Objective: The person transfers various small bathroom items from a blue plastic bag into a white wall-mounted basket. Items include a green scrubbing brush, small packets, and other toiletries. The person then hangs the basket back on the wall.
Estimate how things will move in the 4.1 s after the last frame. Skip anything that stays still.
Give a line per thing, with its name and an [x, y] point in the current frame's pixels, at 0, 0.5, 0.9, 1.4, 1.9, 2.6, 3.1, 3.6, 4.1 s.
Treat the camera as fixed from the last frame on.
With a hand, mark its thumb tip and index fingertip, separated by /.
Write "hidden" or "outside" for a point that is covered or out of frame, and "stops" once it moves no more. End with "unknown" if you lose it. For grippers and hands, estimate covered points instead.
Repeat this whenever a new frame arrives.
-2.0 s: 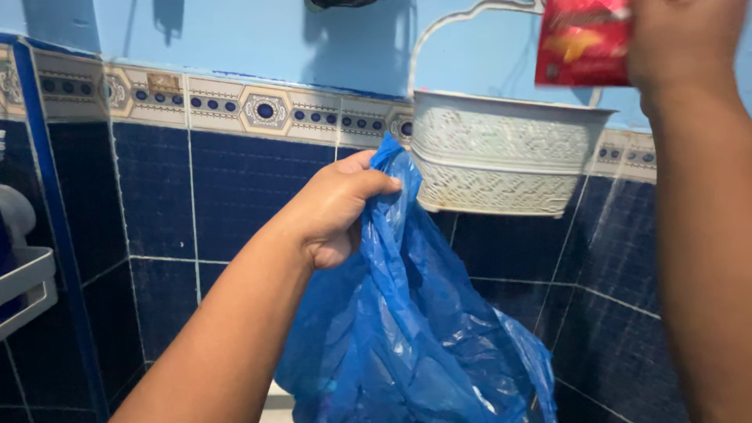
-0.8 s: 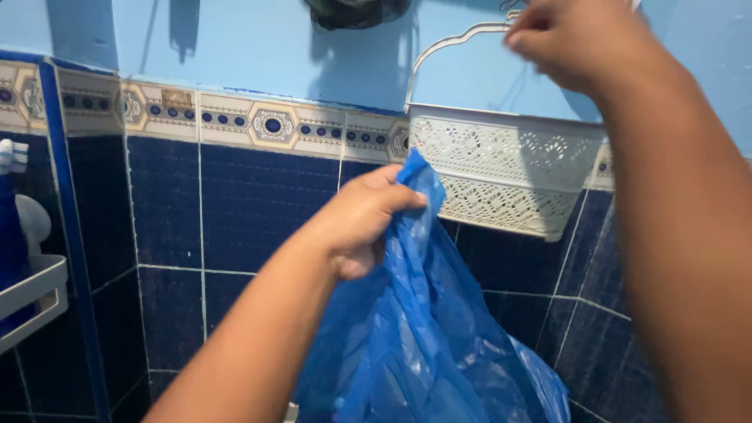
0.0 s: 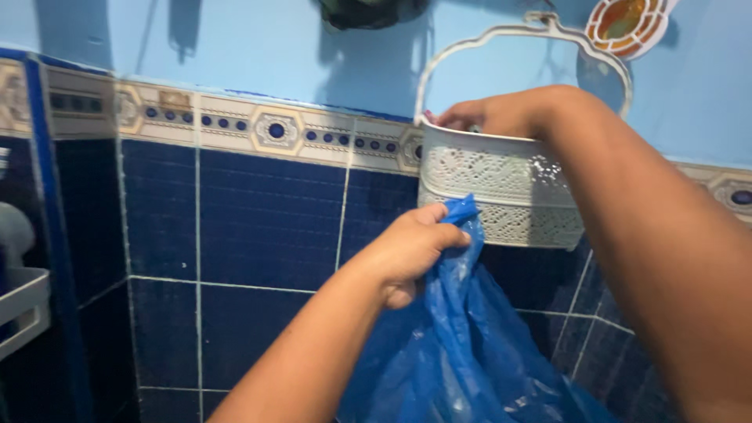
blue plastic bag: [458, 347] [444, 345] [454, 347] [456, 355] [458, 357] [446, 360] [401, 357] [440, 352] [440, 334]
flattened white toothpaste tube with wrappers: hidden hidden hidden [440, 105] [538, 68] [561, 226] [457, 377] hidden hidden
left hand: [466, 239]/[475, 228] [463, 235]/[469, 226] [467, 236]/[475, 225] [469, 232]/[474, 220] [467, 233]/[472, 222] [445, 218]/[457, 202] [440, 227]/[448, 211] [439, 230]/[445, 214] [447, 229]/[455, 214]
right hand: [461, 164]/[440, 123] [457, 176]/[429, 139] [458, 178]/[433, 165] [447, 126]/[446, 127] [553, 78]/[546, 60] [582, 255]/[576, 216] [438, 408]/[422, 386] [549, 155]/[542, 154] [511, 159]/[498, 132]

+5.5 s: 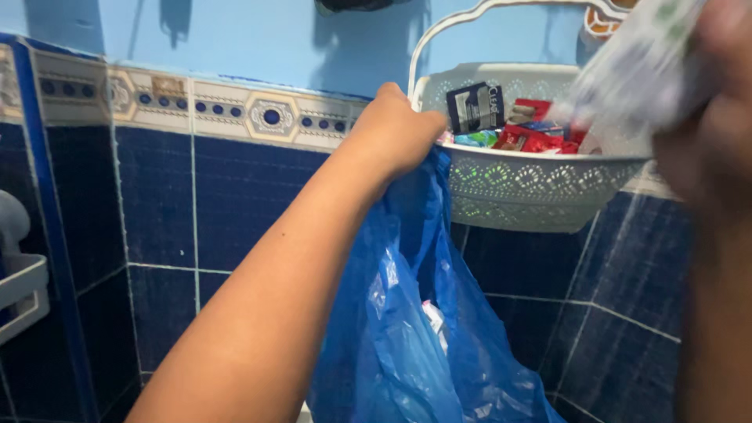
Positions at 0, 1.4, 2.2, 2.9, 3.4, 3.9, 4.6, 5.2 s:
blue plastic bag: [411, 317] [426, 309] [421, 313] [417, 319] [420, 315] [381, 320] [272, 405] outside
white plastic basket with handle: [535, 159] [542, 130] [537, 135] [547, 155] [543, 165] [484, 176] stops
green scrubbing brush: hidden [524, 163] [503, 165] [568, 99] [572, 69] [431, 89] [356, 255] [269, 296]
left hand: [438, 119]/[403, 103] [453, 150]/[417, 129] [456, 147]/[417, 120] [461, 133]/[430, 120] [453, 117]/[423, 125] [347, 60]/[395, 91] [304, 232]/[330, 237] [223, 286]/[242, 273]
right hand: [590, 95]/[601, 66] [515, 102]/[514, 88] [536, 193]/[514, 143] [631, 43]/[618, 52] [660, 52]/[650, 44] unknown

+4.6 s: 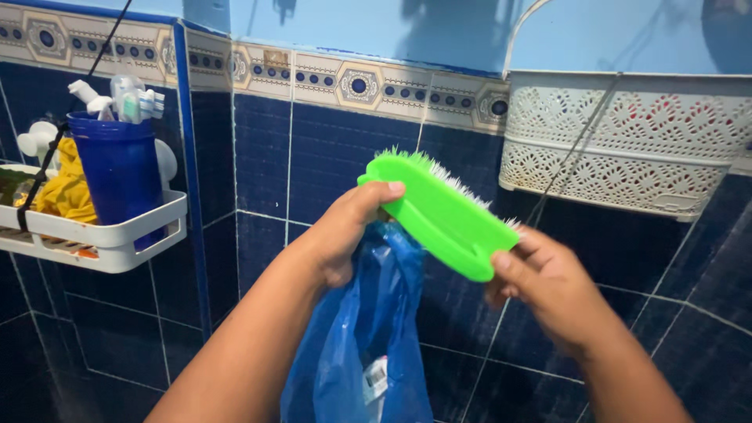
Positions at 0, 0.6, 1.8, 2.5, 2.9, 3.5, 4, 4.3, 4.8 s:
blue plastic bag: [358, 335] [308, 352] outside [33, 363] [205, 351] [432, 324] [383, 223] [429, 174] [604, 175]
white plastic basket with handle: [623, 143] [623, 143] [623, 143] [623, 143] [623, 143] [624, 160] [601, 132] [599, 112] [719, 115]
green scrubbing brush: [441, 215] [358, 245] [24, 166] outside outside outside outside hidden hidden
left hand: [397, 186]/[416, 196] [324, 229]/[335, 222] outside/[9, 199] [69, 245]/[69, 238] [203, 271]/[234, 267] [390, 205]/[419, 185] [408, 156]/[437, 136] [454, 70]/[479, 59] outside
right hand: [496, 260]/[480, 252] [423, 322]/[430, 280] [40, 143]/[43, 134] [110, 256]/[119, 245] [291, 402]/[281, 363] outside outside outside outside

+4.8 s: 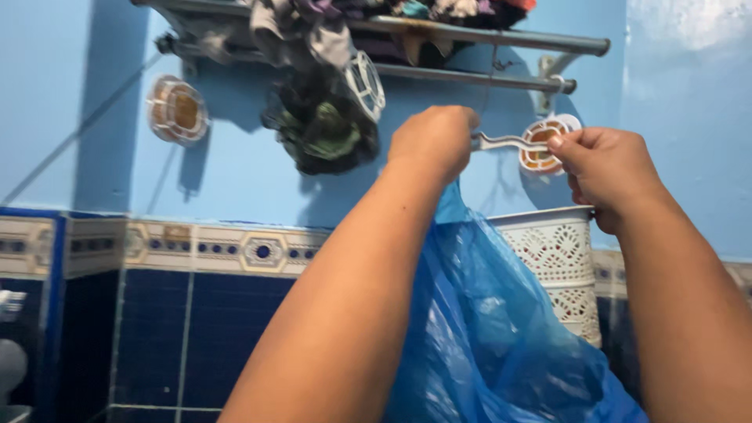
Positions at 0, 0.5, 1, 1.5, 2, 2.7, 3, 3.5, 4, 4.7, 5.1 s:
blue plastic bag: [493, 329] [497, 360] outside outside outside outside outside outside outside outside outside
white plastic basket with handle: [552, 270] [562, 277] outside outside outside outside outside outside outside outside outside
left hand: [457, 140]/[469, 124] [446, 150]/[450, 149] [388, 319]/[393, 332] outside outside outside outside outside outside outside outside
right hand: [550, 143]/[550, 156] [568, 133]/[572, 139] [650, 310]/[650, 319] outside outside outside outside outside outside outside outside

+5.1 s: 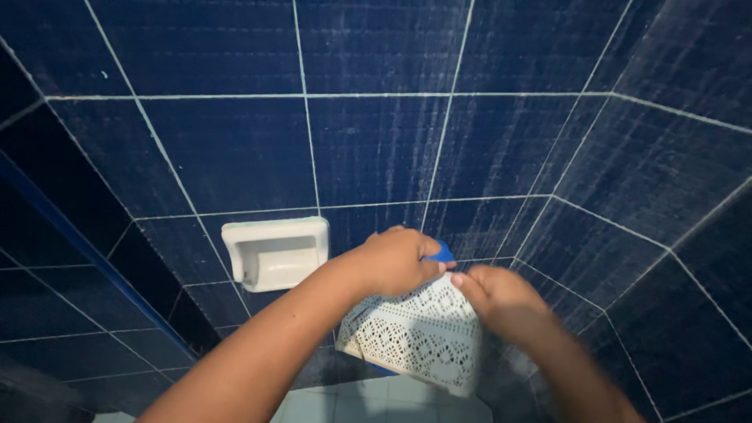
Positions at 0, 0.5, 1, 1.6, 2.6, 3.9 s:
blue plastic bag: [437, 254] [375, 376] [397, 363] [478, 295] [372, 300] [368, 275]
white plastic basket with handle: [411, 333] [383, 288] [371, 289] [398, 295] [423, 200] [420, 150]
left hand: [442, 268]/[443, 265] [383, 213]/[382, 231] [358, 210]/[364, 230] [385, 212]/[390, 234] [349, 141]/[365, 138] [331, 136]/[332, 127]
right hand: [454, 279]/[462, 297] [495, 262]/[491, 264] [438, 307]/[436, 297] [473, 244]/[454, 248] [481, 186]/[460, 177] [477, 131]/[455, 121]

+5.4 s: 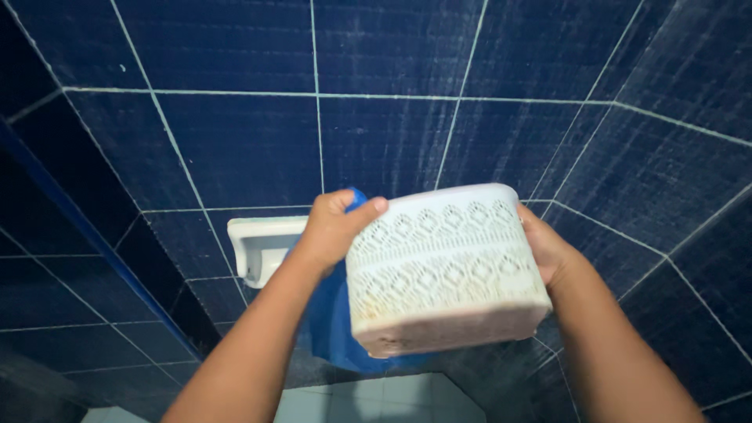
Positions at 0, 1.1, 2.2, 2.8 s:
blue plastic bag: [335, 323] [384, 306] outside outside
white plastic basket with handle: [447, 268] [540, 243] outside outside
left hand: [386, 206]/[374, 223] [397, 187]/[405, 174] unknown
right hand: [498, 201]/[465, 218] [660, 165]/[636, 182] unknown

